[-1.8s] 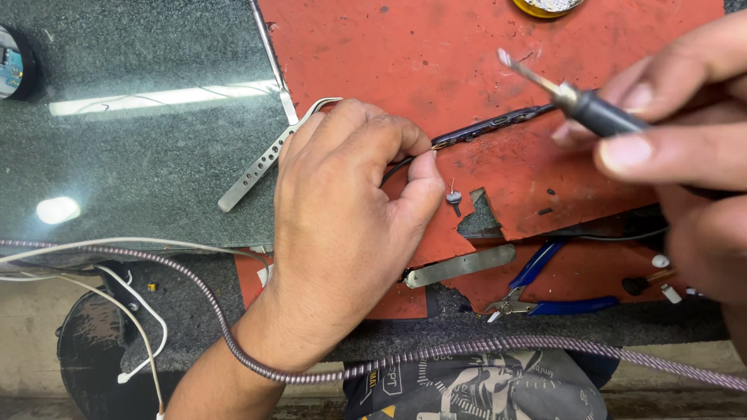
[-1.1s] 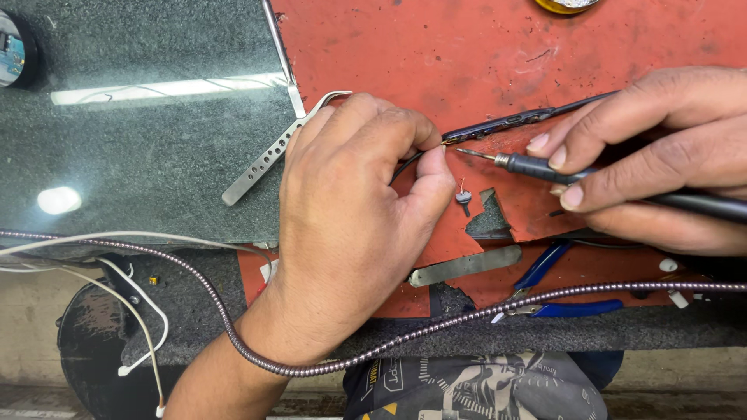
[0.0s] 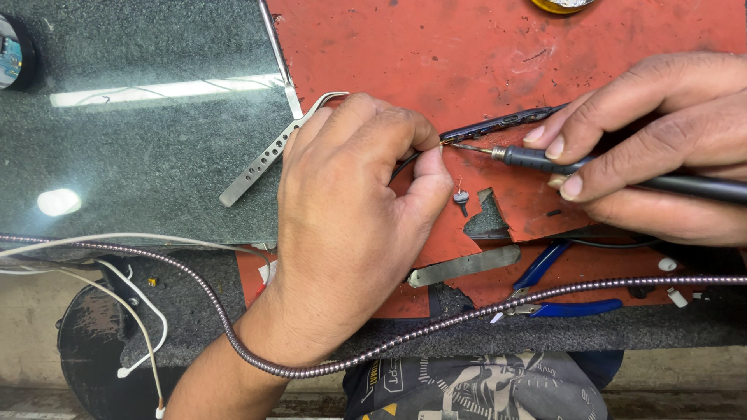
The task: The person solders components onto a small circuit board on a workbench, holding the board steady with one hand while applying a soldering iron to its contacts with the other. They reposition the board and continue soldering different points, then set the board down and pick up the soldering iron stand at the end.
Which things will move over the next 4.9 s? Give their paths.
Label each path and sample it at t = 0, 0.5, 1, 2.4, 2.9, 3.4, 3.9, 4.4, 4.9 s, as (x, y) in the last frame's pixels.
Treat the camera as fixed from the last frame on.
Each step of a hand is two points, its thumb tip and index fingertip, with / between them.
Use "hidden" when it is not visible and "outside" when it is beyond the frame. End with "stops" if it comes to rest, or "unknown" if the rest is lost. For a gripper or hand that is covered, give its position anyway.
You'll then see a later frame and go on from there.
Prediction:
black soldering iron: (601, 171) (598, 169) (598, 169) (601, 168) (602, 166) (602, 166) (602, 166) (602, 168) (638, 132)
right hand: (568, 196)/(572, 189) (568, 195)/(575, 189) (567, 194)/(576, 188) (570, 195)/(577, 189) (563, 192)/(574, 185) (564, 192)/(574, 185) (565, 189)/(572, 185) (570, 193)/(582, 188) (559, 126)/(566, 103)

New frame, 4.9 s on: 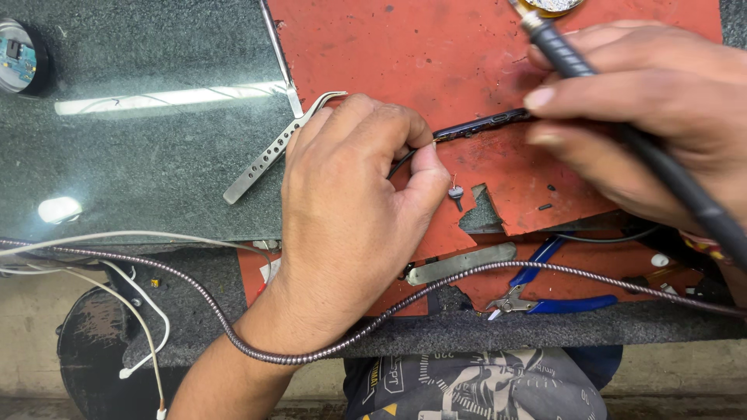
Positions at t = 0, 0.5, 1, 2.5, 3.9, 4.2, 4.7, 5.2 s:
black soldering iron: (624, 131) (595, 119) (592, 114) (643, 311) (519, 321) (538, 310) (521, 326) (549, 313)
black neckband earphones with exposed circuit board: (483, 124) (475, 128) (475, 135) (478, 89) (473, 100) stops
left hand: (430, 152)/(421, 151) (428, 159)/(414, 152) (427, 165)/(413, 156) (391, 268)/(371, 232) (440, 298)/(434, 282) (432, 295)/(436, 278) (453, 311)/(441, 285) (454, 320)/(449, 297)
right hand: (549, 126)/(556, 104) (515, 112)/(516, 95) (523, 109)/(521, 101) (575, 284)/(602, 275) (477, 316)/(481, 308) (489, 293)/(500, 287) (479, 329)/(488, 313) (497, 314)/(522, 301)

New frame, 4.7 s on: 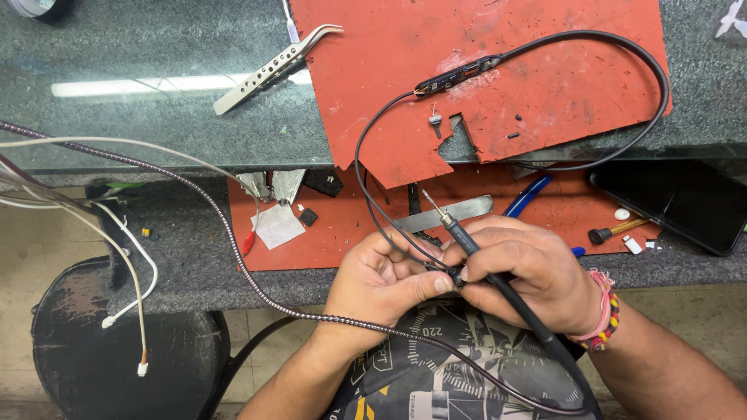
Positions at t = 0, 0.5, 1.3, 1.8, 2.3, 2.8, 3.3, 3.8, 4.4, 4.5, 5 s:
black soldering iron: (500, 285) (525, 272) (516, 290) (543, 275) (513, 304) (532, 278) (526, 269) (543, 291) (527, 283) (534, 286) (565, 301)
black neckband earphones with exposed circuit board: (458, 75) (459, 76) (461, 85) (465, 87) (467, 89) (474, 93) (471, 97) (469, 96) (462, 97) (467, 96) (498, 183)
left hand: (436, 280)/(425, 256) (437, 288)/(433, 267) (438, 286)/(438, 268) (425, 279)/(420, 260) (433, 293)/(433, 270) (411, 253)/(407, 239) (423, 267)/(420, 248) (446, 292)/(443, 265) (451, 189)/(433, 151) (460, 134)/(437, 77) (484, 213)/(491, 175)
right hand: (460, 293)/(468, 271) (478, 278)/(499, 259) (465, 286)/(493, 278) (498, 248)/(517, 249) (455, 287)/(486, 282) (483, 250)/(514, 272) (463, 285)/(510, 268) (472, 294)/(542, 296) (467, 268)/(519, 272) (472, 267)/(523, 277) (495, 276)/(529, 294)

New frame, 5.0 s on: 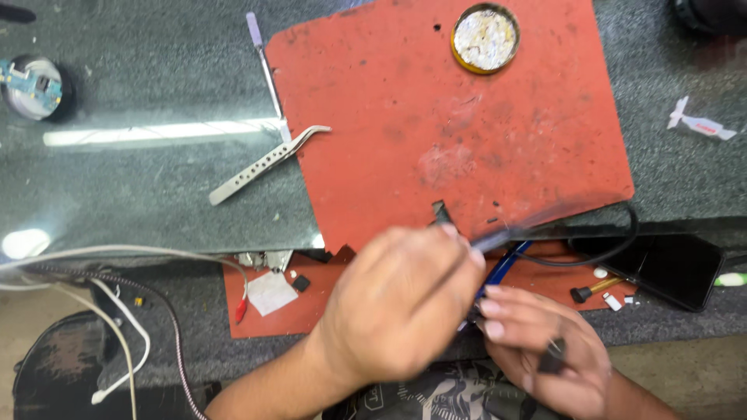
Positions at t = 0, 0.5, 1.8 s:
black soldering iron: (551, 356) hidden (606, 384)
black neckband earphones with exposed circuit board: (481, 246) (497, 317) (451, 220)
left hand: (468, 286)/(472, 252) (480, 324)/(486, 335) (449, 245)/(462, 219)
right hand: (485, 328)/(517, 349) (517, 359)/(561, 364) (549, 329)/(604, 353)

